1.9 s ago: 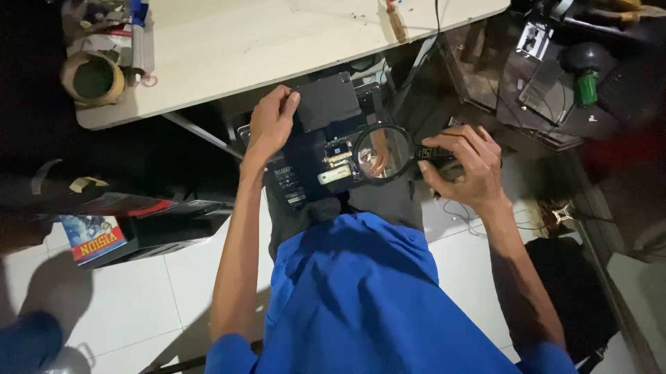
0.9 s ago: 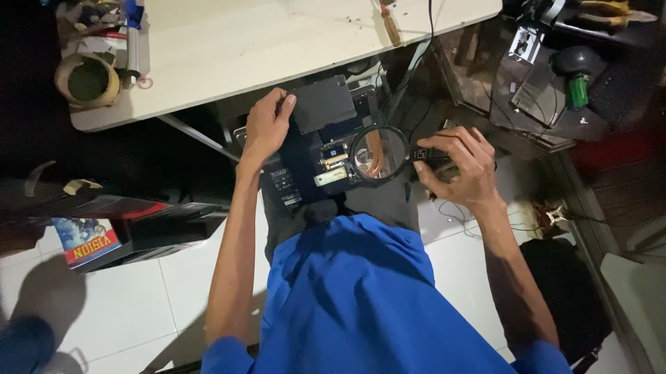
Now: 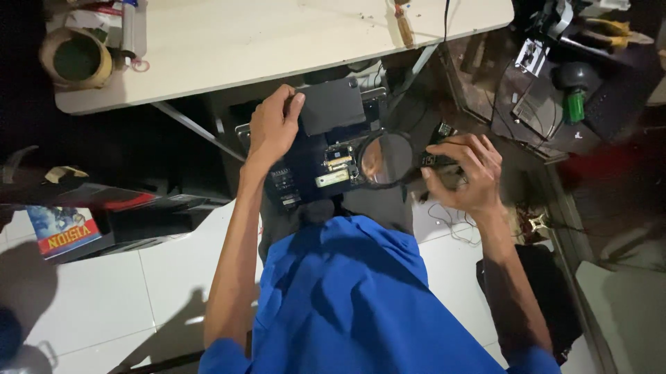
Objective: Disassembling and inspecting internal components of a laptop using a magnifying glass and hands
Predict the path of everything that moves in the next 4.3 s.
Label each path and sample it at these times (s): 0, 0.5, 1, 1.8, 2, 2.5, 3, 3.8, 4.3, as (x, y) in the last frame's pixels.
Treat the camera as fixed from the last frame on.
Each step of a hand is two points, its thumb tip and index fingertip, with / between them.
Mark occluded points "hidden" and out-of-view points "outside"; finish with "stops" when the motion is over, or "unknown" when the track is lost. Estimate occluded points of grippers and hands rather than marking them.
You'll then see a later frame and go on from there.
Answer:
black magnifying glass: (406, 159) (348, 16) (312, 29) stops
black laptop cover panel: (331, 105) (331, 106) (334, 112) (335, 120) (336, 119) (339, 126) (339, 124) (340, 119) (344, 119)
left hand: (300, 94)/(296, 107) (300, 100)/(295, 111) (306, 101)/(303, 118) (302, 104)/(303, 116) (306, 103)/(306, 115) (315, 118)/(317, 98) (321, 128)/(318, 97) (324, 127)/(319, 100) (328, 132)/(319, 102)
right hand: (424, 164)/(428, 147) (361, 34)/(369, 22) (320, 42)/(324, 25) (347, 141)/(349, 116) (347, 142)/(350, 116) (362, 150)/(358, 122) (363, 148)/(358, 121) (360, 143)/(360, 120) (366, 139)/(375, 108)

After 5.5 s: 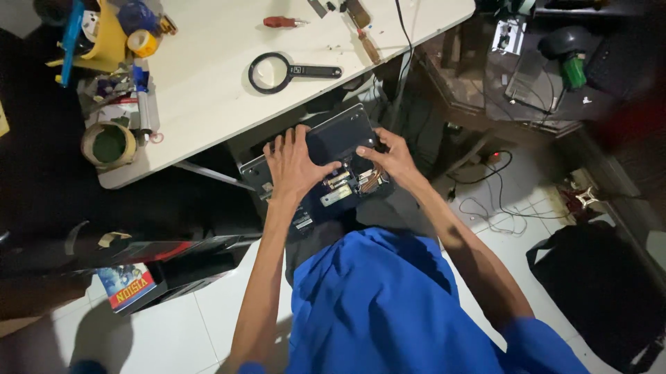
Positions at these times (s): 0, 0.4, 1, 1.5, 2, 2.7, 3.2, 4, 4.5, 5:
small orange-handled screwdriver: (367, 44) (367, 44) (367, 44) hidden hidden hidden hidden hidden (360, 25) (343, 34)
left hand: (335, 167)/(308, 133) (339, 166)/(308, 134) (344, 161)/(307, 133) (343, 160)/(308, 135) (339, 149)/(309, 133) (332, 154)/(307, 134) (338, 151)/(308, 135) (337, 152)/(307, 133) (334, 149)/(307, 132) (330, 142)/(304, 122)
right hand: (354, 149)/(360, 132) (358, 150)/(361, 135) (373, 77)/(374, 67) (361, 43)/(361, 32) (358, 43)/(364, 23) (355, 24)/(354, 6) (361, 12)/(360, 10) outside (354, 33)/(359, 40) (332, 47)/(337, 45)

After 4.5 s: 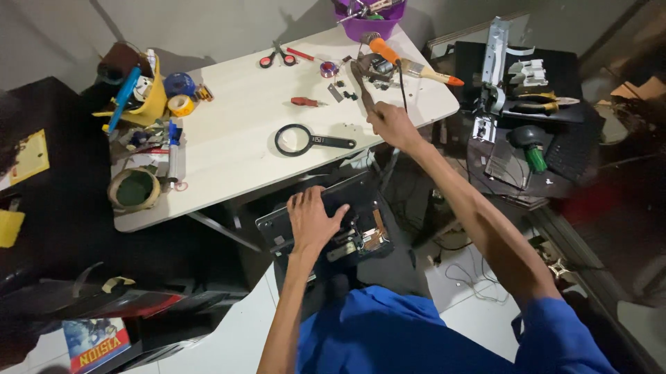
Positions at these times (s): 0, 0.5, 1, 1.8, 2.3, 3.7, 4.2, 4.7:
small orange-handled screwdriver: (370, 110) (355, 115) (347, 115) (345, 174) (344, 177) (366, 214) stops
left hand: (347, 207)/(323, 191) (345, 201)/(321, 182) (344, 200)/(321, 183) (324, 190)/(327, 183) (328, 186)/(328, 187) (341, 200)/(339, 198) stops
right hand: (367, 116)/(369, 121) (347, 125)/(351, 123) (343, 121)/(347, 123) (329, 183)/(333, 186) (337, 182)/(334, 189) (359, 211)/(354, 204) stops

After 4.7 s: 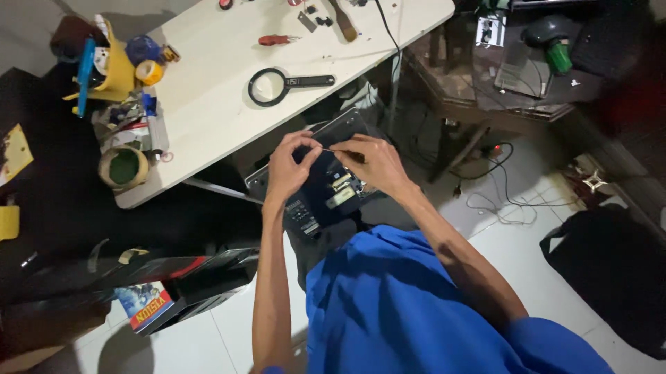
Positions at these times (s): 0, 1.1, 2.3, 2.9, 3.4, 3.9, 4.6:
small orange-handled screwdriver: (347, 154) (373, 149) (386, 153) (385, 149) (381, 151) stops
left hand: (321, 149)/(320, 146) (330, 143)/(313, 127) (342, 144)/(322, 129) stops
right hand: (338, 154)/(333, 150) (374, 160)/(368, 146) (388, 160)/(384, 152) (381, 161)/(386, 150) (379, 158)/(387, 149) stops

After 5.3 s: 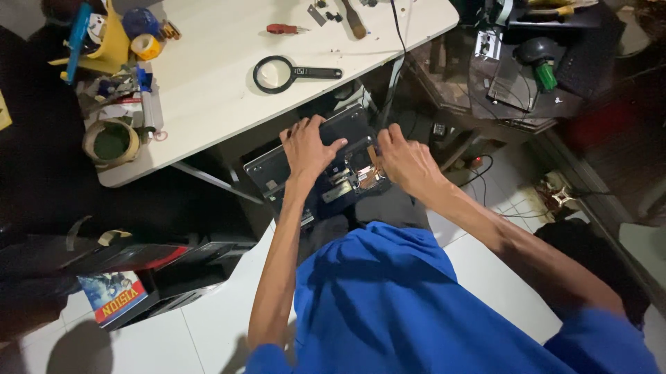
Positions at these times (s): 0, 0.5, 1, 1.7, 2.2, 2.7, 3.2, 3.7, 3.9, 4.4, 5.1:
small orange-handled screwdriver: (379, 145) (377, 146) (376, 146) (379, 145) (381, 150) (383, 135) (382, 138) (379, 139) (380, 140) (398, 111) (344, 50)
left hand: (343, 142)/(324, 125) (343, 142)/(323, 125) (342, 143)/(323, 126) (343, 143)/(323, 125) (341, 144)/(322, 126) (341, 145)/(321, 127) (341, 144)/(322, 124) (337, 159)/(322, 123) (332, 169)/(320, 121) (329, 170)/(322, 120) (327, 157)/(317, 123)
right hand: (375, 160)/(381, 146) (378, 159)/(382, 152) (385, 163)/(385, 149) (379, 155)/(386, 152) (380, 154)/(384, 153) (367, 147)/(373, 134) (368, 149)/(372, 142) (366, 148)/(369, 140) (365, 148)/(369, 140) (385, 116)/(391, 118) (340, 59)/(343, 55)

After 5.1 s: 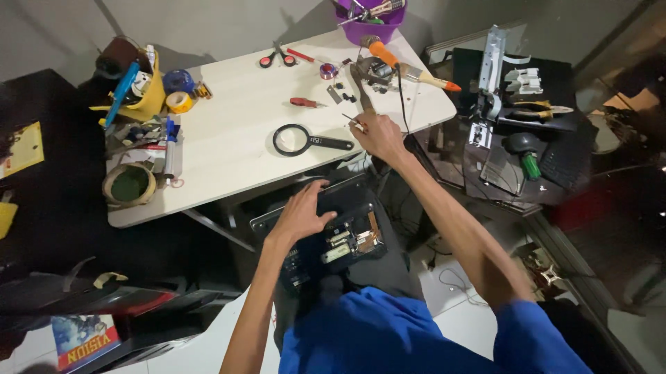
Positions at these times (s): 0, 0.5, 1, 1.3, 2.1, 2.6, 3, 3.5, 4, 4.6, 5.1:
small orange-handled screwdriver: (357, 124) (345, 118) (347, 170) (348, 172) (347, 171) (362, 124) (356, 126) (356, 127) (339, 164) (346, 174) (339, 181)
left hand: (333, 217)/(327, 184) (331, 199)/(327, 194) (322, 186)/(324, 182) (322, 187)/(326, 183) (321, 191)/(325, 184) (332, 190)/(327, 189) (331, 190)/(329, 190) (326, 187)/(326, 184) (323, 186)/(329, 180) (323, 186)/(328, 182) (321, 180)/(325, 182)
right hand: (353, 131)/(356, 127) (340, 125)/(343, 123) (327, 179)/(326, 183) (331, 182)/(330, 185) (330, 182)/(339, 190) (357, 129)/(367, 132) (354, 131)/(355, 128) (351, 133)/(356, 134) (330, 178)/(332, 178) (333, 180)/(339, 189) (344, 186)/(334, 189)

